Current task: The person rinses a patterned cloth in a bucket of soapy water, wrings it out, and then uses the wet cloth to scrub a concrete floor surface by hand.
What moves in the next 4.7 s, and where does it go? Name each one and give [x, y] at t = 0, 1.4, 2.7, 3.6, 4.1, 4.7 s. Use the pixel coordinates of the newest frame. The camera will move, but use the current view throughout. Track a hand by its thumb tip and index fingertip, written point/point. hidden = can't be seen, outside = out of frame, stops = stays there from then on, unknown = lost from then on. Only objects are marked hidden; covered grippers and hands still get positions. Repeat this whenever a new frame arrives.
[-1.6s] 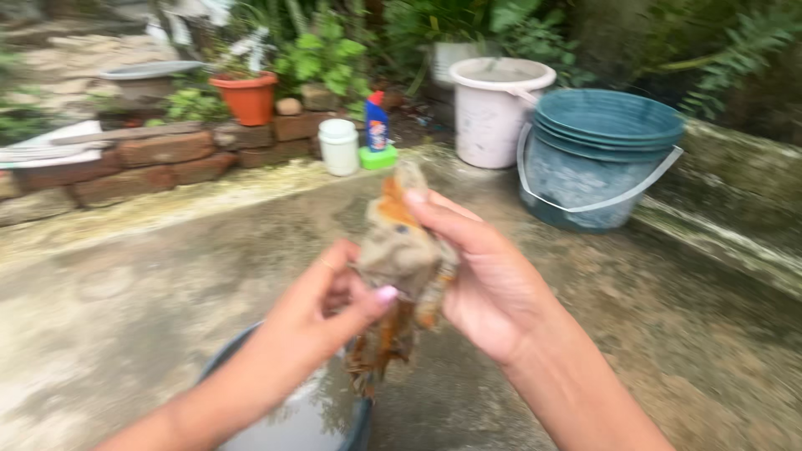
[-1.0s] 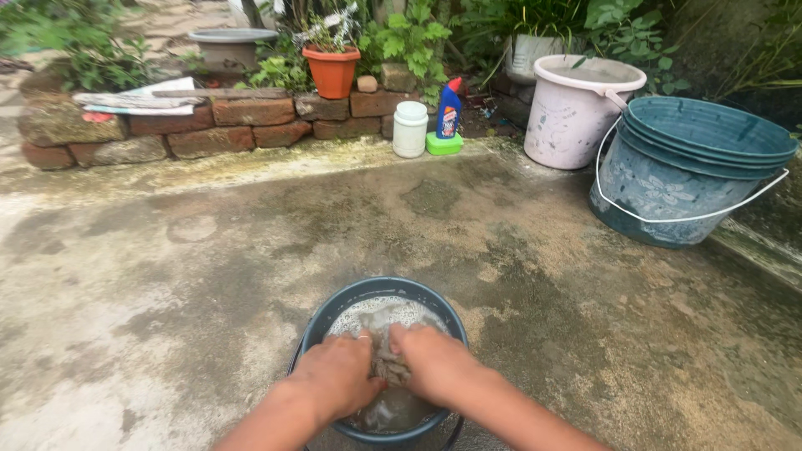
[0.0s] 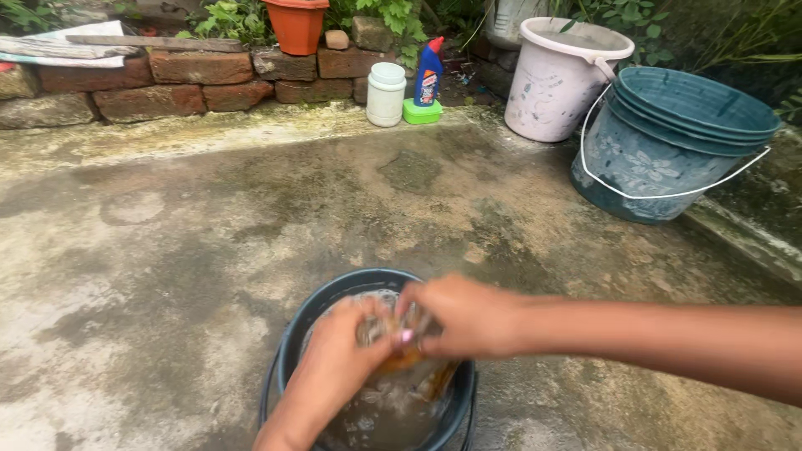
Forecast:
beige and orange patterned cloth: [401, 341] [397, 340] [382, 330] [386, 321] [385, 314] [407, 315]
left hand: [408, 338]/[387, 317] [372, 358]/[364, 353] [367, 335]/[357, 329] [377, 322]/[384, 315] [379, 288]/[388, 285] [388, 295]/[404, 345]
right hand: [419, 352]/[403, 318] [440, 348]/[442, 347] [392, 354]/[398, 333] [373, 356]/[375, 353] [372, 383]/[365, 365] [396, 283]/[377, 261]

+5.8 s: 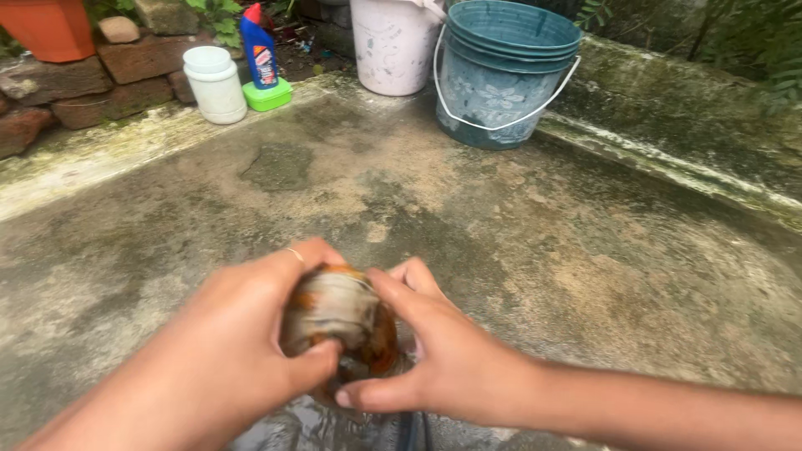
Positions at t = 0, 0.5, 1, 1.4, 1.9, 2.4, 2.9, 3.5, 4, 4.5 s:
beige and orange patterned cloth: [338, 319] [324, 385] [325, 355] [308, 315] [344, 348] [311, 391] [341, 364] [339, 375] [338, 369] [347, 361]
left hand: [339, 352]/[345, 284] [308, 396]/[333, 343] [319, 381]/[314, 331] [310, 310]/[299, 290] [291, 431]/[302, 366] [354, 439]/[377, 369] [358, 398]/[362, 377] [357, 406]/[344, 399] [355, 401]/[341, 399] [365, 386]/[356, 352]
right hand: [346, 409]/[338, 293] [311, 411]/[335, 323] [310, 417]/[301, 323] [321, 399]/[318, 350] [354, 370]/[319, 294] [293, 431]/[227, 373] [326, 420]/[322, 340] [298, 416]/[341, 364] [302, 406]/[342, 366] [330, 338]/[341, 346]

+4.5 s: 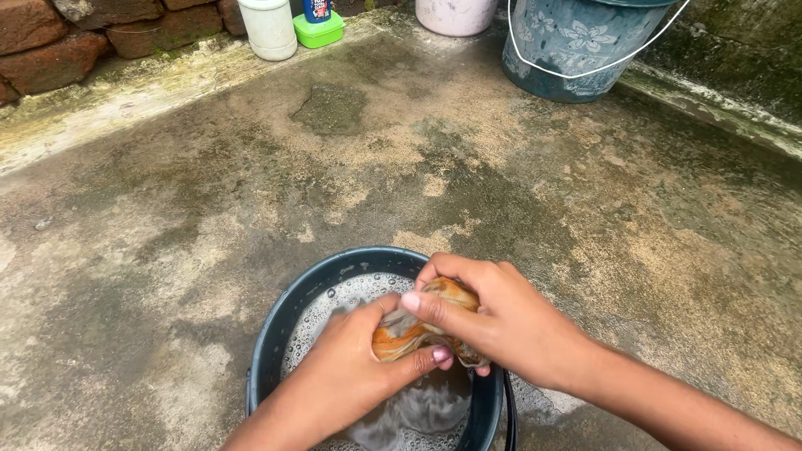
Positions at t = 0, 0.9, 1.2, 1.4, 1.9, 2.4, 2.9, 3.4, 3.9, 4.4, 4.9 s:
beige and orange patterned cloth: [424, 326] [456, 282] [663, 286] outside outside outside outside outside outside outside outside
left hand: [444, 355]/[429, 317] [438, 291]/[442, 250] [668, 301]/[656, 252] outside outside outside outside outside outside outside outside
right hand: [411, 300]/[417, 309] [486, 296]/[468, 275] [703, 362]/[721, 305] outside outside outside outside outside outside outside outside

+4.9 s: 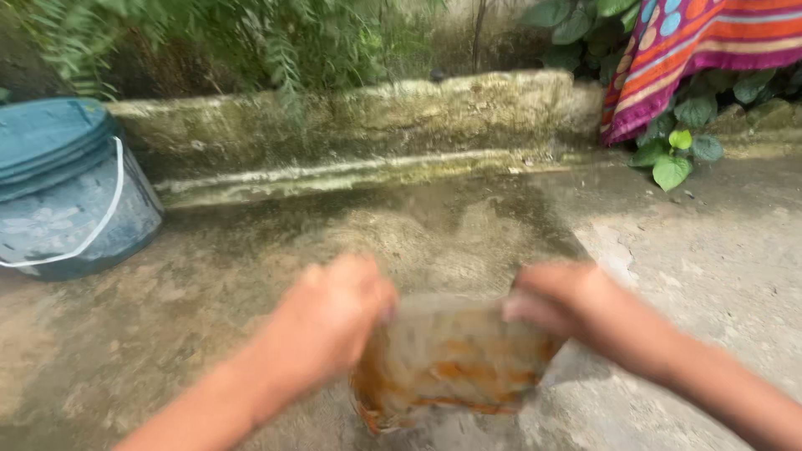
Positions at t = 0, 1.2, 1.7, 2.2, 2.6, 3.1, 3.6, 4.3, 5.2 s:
beige and orange patterned cloth: [451, 360] [537, 401] [493, 313] [610, 336] outside [597, 307] [596, 291] [613, 381] [660, 404]
left hand: [384, 305]/[387, 305] [429, 410]/[438, 334] [432, 404]/[452, 354] [551, 375]/[542, 330] [541, 424]/[531, 351] [522, 396]/[525, 378] [530, 399]/[524, 374] outside/[496, 392] outside/[406, 406]
right hand: [513, 315]/[529, 299] [597, 410]/[580, 375] [522, 348]/[496, 324] [635, 336]/[613, 300] outside [609, 313]/[603, 282] [609, 309]/[623, 288] [606, 403]/[625, 387] [675, 429]/[686, 392]

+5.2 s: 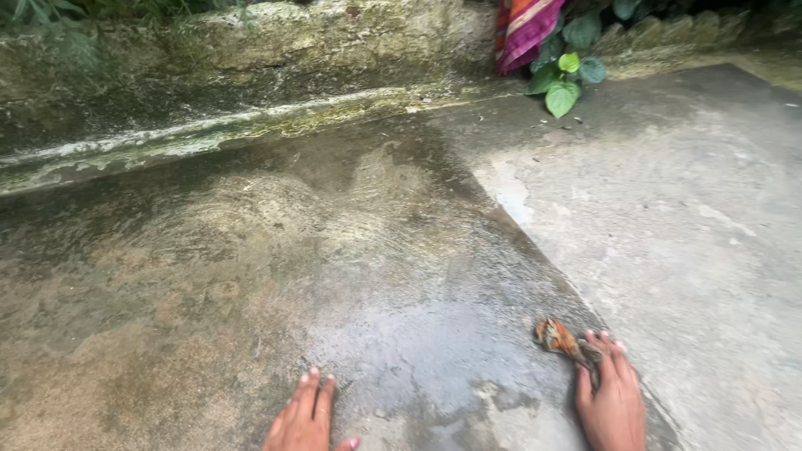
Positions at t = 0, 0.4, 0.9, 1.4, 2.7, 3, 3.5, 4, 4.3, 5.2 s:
beige and orange patterned cloth: [566, 342] [375, 297] outside [452, 302] outside outside [353, 406] outside outside outside
left hand: [349, 442]/[320, 388] [279, 423]/[280, 400] outside/[179, 441] outside outside outside outside outside outside outside
right hand: [579, 363]/[589, 327] [388, 311]/[374, 303] [249, 412]/[226, 420] [456, 314]/[451, 290] outside/[396, 437] outside/[308, 430] [340, 424]/[362, 387] outside outside/[403, 442] outside

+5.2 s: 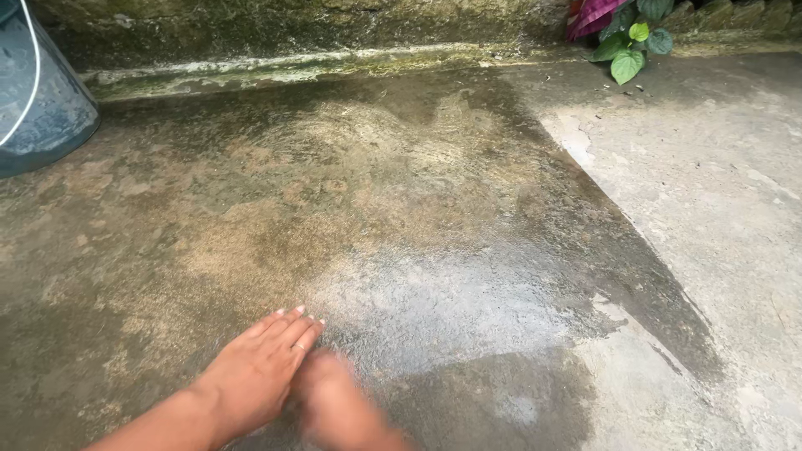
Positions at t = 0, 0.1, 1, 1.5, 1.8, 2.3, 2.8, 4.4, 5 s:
beige and orange patterned cloth: [372, 322] [355, 324] [513, 304] [590, 294] [489, 263] [446, 245] [717, 327] hidden [590, 307]
left hand: [283, 381]/[315, 321] [289, 381]/[321, 323] [260, 380]/[291, 319] [328, 342]/[355, 294] [346, 317]/[371, 274] [409, 311]/[416, 263] [472, 328]/[481, 283] [366, 344]/[370, 300] [305, 364]/[312, 313]
right hand: [331, 383]/[282, 372] [402, 348]/[357, 328] [258, 403]/[222, 384] [606, 320]/[595, 282] [494, 304]/[479, 272] [462, 261]/[444, 242] [725, 368]/[719, 327] [316, 373]/[319, 375] [595, 342]/[581, 303]

